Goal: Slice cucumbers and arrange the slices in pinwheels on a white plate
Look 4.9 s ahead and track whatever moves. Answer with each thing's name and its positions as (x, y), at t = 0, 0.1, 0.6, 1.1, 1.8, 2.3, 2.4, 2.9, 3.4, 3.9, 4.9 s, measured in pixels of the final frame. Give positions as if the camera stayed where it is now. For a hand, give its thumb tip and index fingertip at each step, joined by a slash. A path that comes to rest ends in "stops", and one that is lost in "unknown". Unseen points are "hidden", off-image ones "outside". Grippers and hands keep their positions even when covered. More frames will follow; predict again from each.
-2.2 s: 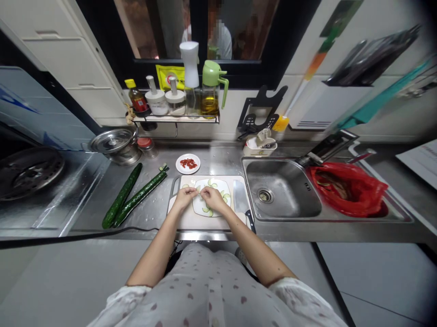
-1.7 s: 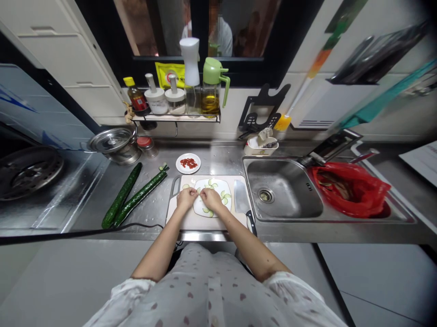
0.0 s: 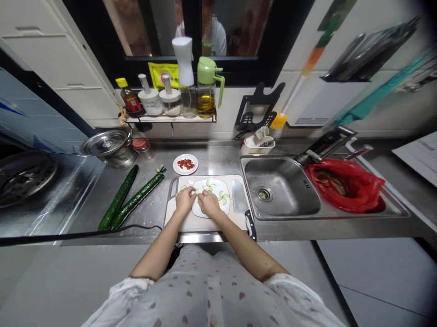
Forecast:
thin cucumber slice: (184, 188) (184, 188) (184, 188) (184, 188) (184, 188) (184, 188) (184, 188) (184, 188) (192, 185) (203, 187) (202, 189)
left hand: (196, 193)/(195, 191) (196, 193)/(196, 191) (195, 194)/(196, 191) (195, 194)/(196, 191) (185, 194)/(184, 189) (182, 192)/(180, 189) (183, 191)/(180, 188) (184, 190)/(182, 188) (191, 184)/(189, 182) (203, 186)/(201, 185) (203, 188)/(199, 178)
right hand: (200, 198)/(199, 198) (200, 198)/(199, 198) (200, 198)/(198, 197) (200, 198)/(198, 197) (212, 197)/(209, 195) (226, 204)/(223, 203) (226, 206)/(223, 205) (228, 209)/(225, 208) (223, 196)/(220, 192) (206, 184)/(206, 187) (203, 189)/(205, 191)

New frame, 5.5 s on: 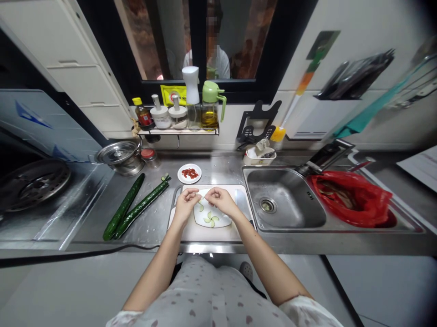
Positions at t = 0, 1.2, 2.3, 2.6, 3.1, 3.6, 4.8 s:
left hand: (202, 195)/(198, 191) (196, 203)/(196, 203) (196, 204)/(195, 202) (198, 203)/(196, 202) (197, 202)/(196, 203) (188, 190)/(188, 190) (193, 174)/(194, 175)
right hand: (206, 196)/(207, 197) (205, 200)/(203, 201) (206, 200)/(207, 200) (206, 201)/(206, 201) (206, 201)/(206, 202) (222, 208)/(220, 211) (233, 210)/(231, 213)

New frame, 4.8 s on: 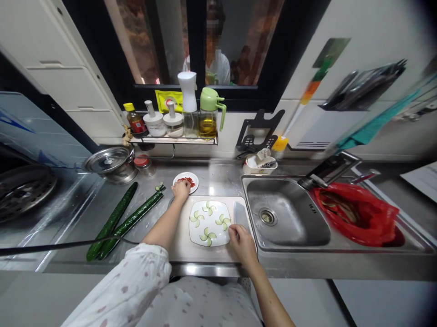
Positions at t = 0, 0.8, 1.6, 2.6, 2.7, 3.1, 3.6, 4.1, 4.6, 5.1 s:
small red chili piece: hidden (185, 184) (202, 193) (204, 198) (204, 198) (205, 197) (204, 204) (208, 208) stops
left hand: (189, 184)/(190, 184) (186, 182)/(187, 182) (201, 194)/(201, 192) (204, 199)/(202, 198) (204, 198)/(203, 198) (205, 198)/(204, 197) (202, 205)/(202, 204) (206, 206)/(205, 206) stops
right hand: (231, 228)/(228, 230) (221, 225)/(219, 227) (205, 195)/(205, 197) (206, 200)/(206, 201) (207, 200)/(207, 200) (209, 199)/(208, 201) (213, 206)/(212, 208) stops

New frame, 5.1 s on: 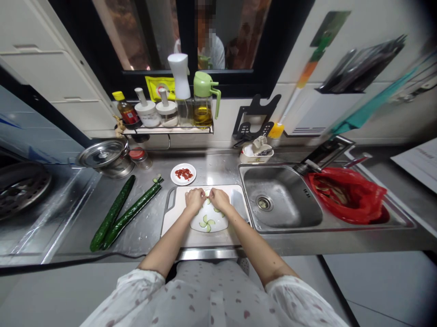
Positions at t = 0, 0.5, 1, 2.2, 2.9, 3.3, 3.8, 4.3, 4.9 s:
small red chili piece: hidden hidden (185, 179) (209, 187) (217, 200) (217, 203) (219, 208) stops
left hand: (205, 195)/(204, 196) (193, 186)/(193, 186) (186, 180)/(187, 181) (209, 187)/(208, 189) (215, 200)/(214, 202) (216, 202)/(215, 200) (216, 206)/(216, 206) stops
right hand: (211, 196)/(210, 196) (214, 195)/(213, 196) (223, 201)/(221, 203) (219, 191)/(217, 192) (219, 200)/(218, 202) (223, 204)/(222, 206) (223, 207)/(223, 209) stops

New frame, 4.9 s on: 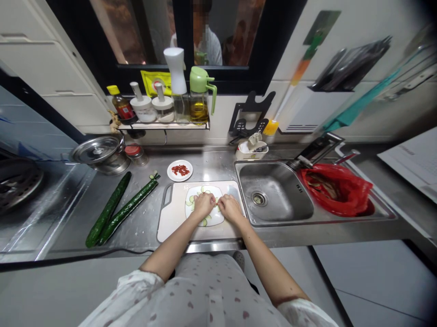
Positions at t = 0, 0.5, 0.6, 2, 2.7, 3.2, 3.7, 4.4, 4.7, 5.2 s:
left hand: (214, 202)/(214, 202) (215, 202)/(215, 202) (215, 202)/(215, 203) (213, 200)/(214, 200) (208, 196)/(209, 197) (181, 183)/(181, 183) (182, 176)/(184, 174) (183, 171)/(183, 173) (180, 171)/(182, 173) (186, 180)/(187, 181)
right hand: (219, 203)/(219, 204) (219, 203)/(219, 204) (219, 203)/(219, 204) (220, 201)/(219, 202) (219, 200)/(219, 202) (224, 206)/(222, 209) (227, 207)/(224, 208) (230, 208)/(227, 208) (229, 207)/(226, 207) (220, 203)/(218, 205)

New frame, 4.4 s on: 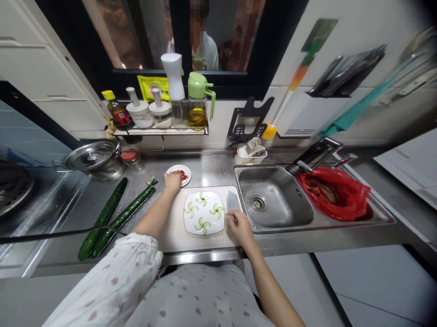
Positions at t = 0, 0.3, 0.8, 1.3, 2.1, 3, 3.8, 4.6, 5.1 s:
small red chili piece: hidden (178, 177) (183, 185) (199, 212) (202, 223) stops
left hand: (181, 176)/(181, 178) (178, 176)/(180, 179) (184, 186)/(185, 187) (196, 210)/(198, 213) (198, 221)/(199, 224) stops
right hand: (230, 216)/(227, 215) (228, 215)/(226, 215) (220, 211)/(217, 213) (209, 213)/(208, 215) (204, 224)/(204, 227) (205, 221)/(205, 224) stops

